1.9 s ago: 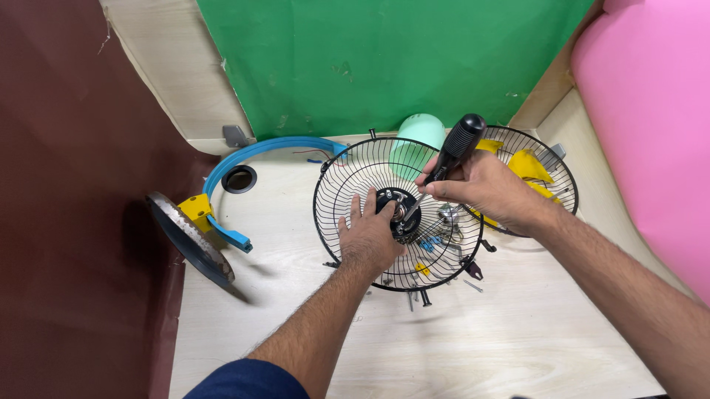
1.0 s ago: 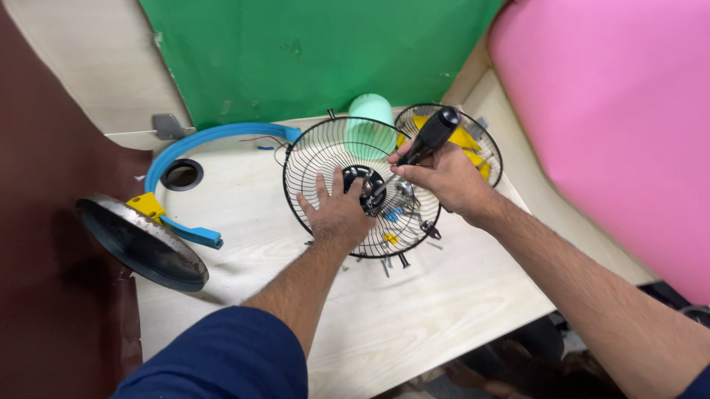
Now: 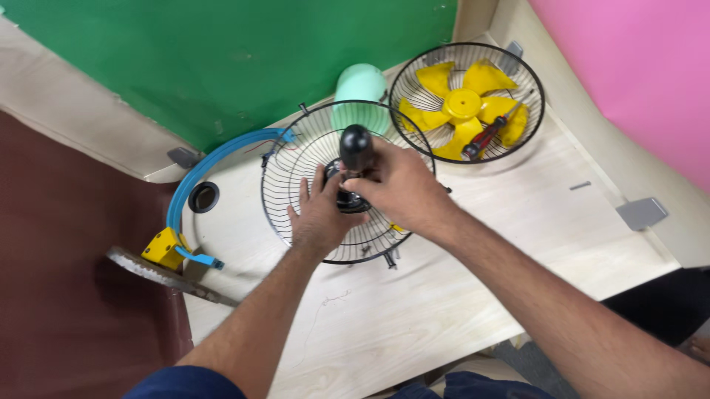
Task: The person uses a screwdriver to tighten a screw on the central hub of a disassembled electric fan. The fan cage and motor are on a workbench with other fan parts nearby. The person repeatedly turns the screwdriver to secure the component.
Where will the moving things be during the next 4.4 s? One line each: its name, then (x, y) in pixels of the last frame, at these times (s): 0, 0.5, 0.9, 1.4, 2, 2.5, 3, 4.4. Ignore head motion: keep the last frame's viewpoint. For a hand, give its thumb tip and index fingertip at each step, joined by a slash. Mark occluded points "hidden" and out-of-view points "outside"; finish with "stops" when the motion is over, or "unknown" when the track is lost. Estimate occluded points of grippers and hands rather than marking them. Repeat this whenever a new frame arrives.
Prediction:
black-handled screwdriver: (354, 168) (368, 161) (373, 156) (375, 155) (372, 155) (371, 153) (366, 153) (360, 145)
right hand: (348, 185)/(349, 160) (360, 175)/(363, 158) (365, 172)/(367, 154) (365, 170)/(369, 153) (361, 171)/(369, 151) (359, 169)/(368, 151) (355, 170)/(359, 150) (351, 164)/(353, 152)

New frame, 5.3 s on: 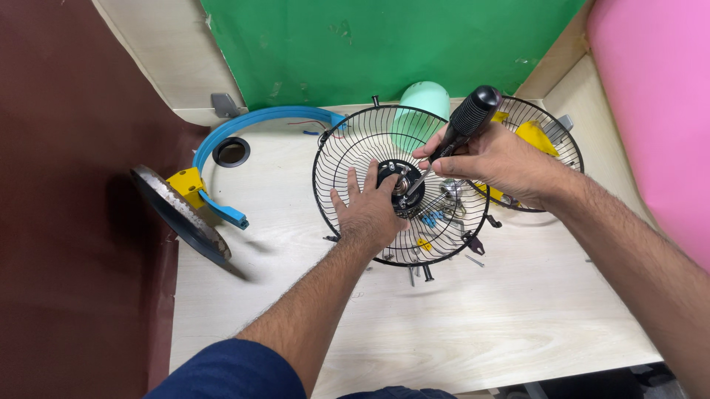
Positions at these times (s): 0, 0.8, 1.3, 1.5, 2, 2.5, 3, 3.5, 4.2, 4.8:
black-handled screwdriver: (443, 150) (446, 143) (450, 144) (446, 144) (452, 147) (448, 147) (469, 135) (537, 264) (466, 275) (459, 275)
left hand: (405, 229)/(392, 178) (405, 229)/(393, 178) (405, 229)/(394, 178) (406, 228)/(394, 177) (405, 228)/(393, 177) (407, 228)/(396, 178) (408, 228)/(395, 177) (336, 247)/(321, 227) (393, 267)/(370, 260) (386, 255)/(368, 252)
right hand: (433, 167)/(425, 156) (445, 153)/(442, 140) (443, 156)/(442, 136) (443, 156)/(443, 138) (446, 162)/(441, 143) (438, 160)/(438, 146) (454, 147)/(463, 149) (534, 243)/(528, 250) (462, 261)/(467, 271) (454, 265)/(464, 266)

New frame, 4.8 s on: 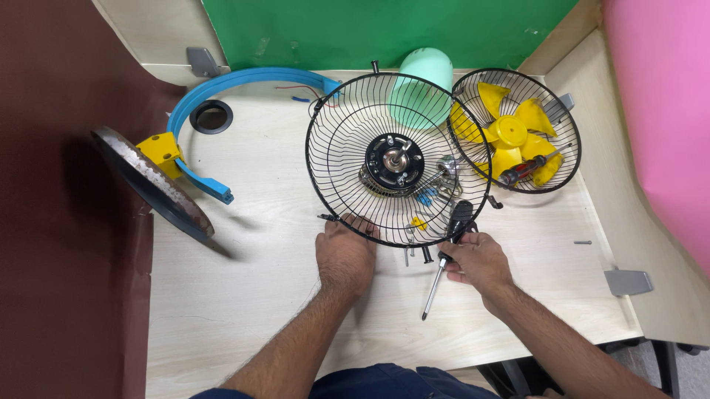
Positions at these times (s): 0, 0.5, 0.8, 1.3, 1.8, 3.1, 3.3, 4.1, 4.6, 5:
black-handled screwdriver: (447, 255) (448, 243) (450, 242) (449, 243) (449, 250) (449, 250) (449, 250) (444, 249) (521, 224) (502, 122)
small silver screw: hidden hidden hidden (301, 222) (377, 172) (394, 173) (396, 176) stops
left hand: (375, 235)/(356, 231) (364, 247)/(354, 223) (358, 232)/(351, 235) (299, 218)/(300, 220) (371, 177)/(375, 165) (395, 187)/(387, 184) (395, 188)/(388, 186) (390, 172)/(390, 181) (404, 184)/(398, 179) (404, 185)/(399, 182)
right hand: (444, 246)/(452, 246) (441, 247)/(454, 242) (440, 248)/(453, 242) (448, 246)/(456, 242) (444, 184)/(448, 176) (399, 177)/(419, 187) (402, 178)/(414, 184) (449, 231)/(460, 239) (538, 199)/(531, 207) (523, 100)/(530, 100)

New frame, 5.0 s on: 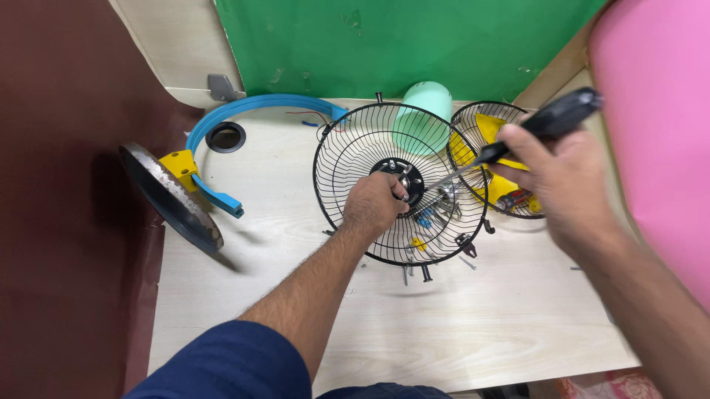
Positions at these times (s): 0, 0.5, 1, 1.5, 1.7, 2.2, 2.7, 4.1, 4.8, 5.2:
black-handled screwdriver: (496, 151) (453, 157) (445, 153) (451, 158) stops
right hand: (515, 133)/(522, 133) (457, 139)/(469, 139) (440, 150)/(460, 139) (444, 165)/(446, 147) (445, 166)/(458, 149) (449, 169)/(458, 149) (447, 170)/(454, 143) (443, 172)/(448, 145) (441, 173)/(444, 151) (443, 171)/(449, 155)

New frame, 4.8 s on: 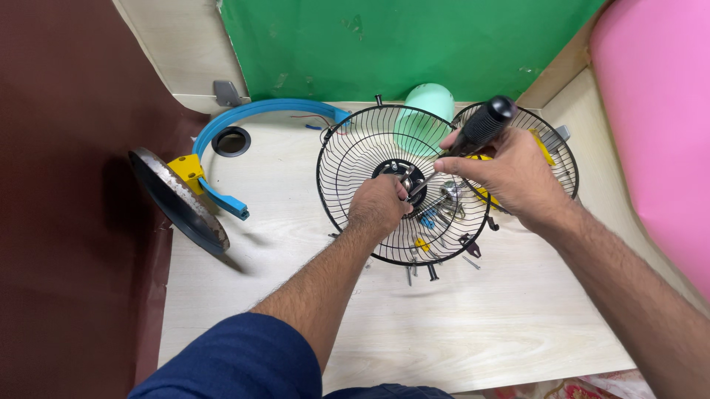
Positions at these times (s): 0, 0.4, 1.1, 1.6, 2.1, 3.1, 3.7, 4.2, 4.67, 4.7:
right hand: (443, 170)/(446, 149) (446, 169)/(451, 152) (444, 171)/(445, 152) (445, 170)/(451, 153) (447, 159)/(452, 134) (439, 169)/(441, 150) (437, 166)/(443, 154) (449, 168)/(447, 148) stops

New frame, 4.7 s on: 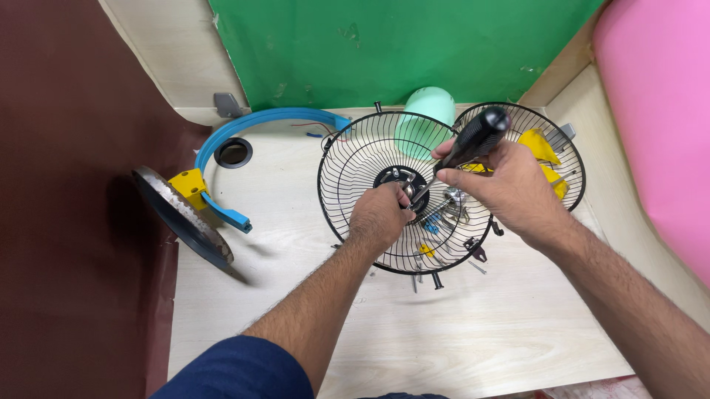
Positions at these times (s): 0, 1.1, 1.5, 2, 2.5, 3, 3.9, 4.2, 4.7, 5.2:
black-handled screwdriver: (446, 166) (449, 176) (449, 174) (448, 167) (518, 177) (484, 225) (493, 246) (500, 249) (493, 260) (477, 255)
small silver screw: (409, 206) (409, 202) (412, 202) (410, 204) (395, 177) (411, 180) (427, 192) hidden hidden hidden
left hand: (413, 217)/(404, 213) (415, 211)/(409, 209) (416, 210)/(410, 207) (417, 215)/(400, 209) (381, 194)/(396, 179) (404, 185)/(414, 192) (425, 188)/(431, 211) (418, 208)/(410, 199) (418, 206)/(405, 212) (414, 207)/(408, 208)
right hand: (442, 177)/(444, 157) (438, 186)/(432, 168) (440, 188)/(451, 168) (448, 176)/(447, 146) (482, 153)/(484, 145) (441, 178)/(443, 171) (432, 204)/(437, 200) (439, 201)/(446, 197) (433, 221)/(440, 217) (427, 231)/(434, 229)

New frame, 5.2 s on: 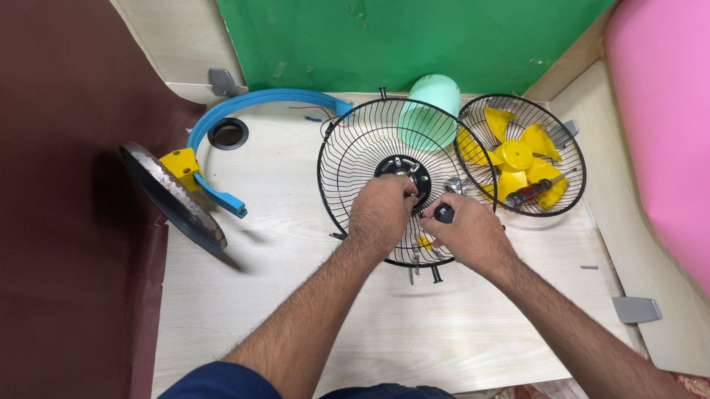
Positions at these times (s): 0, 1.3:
right hand: (426, 224)/(432, 222) (428, 209)/(436, 207)

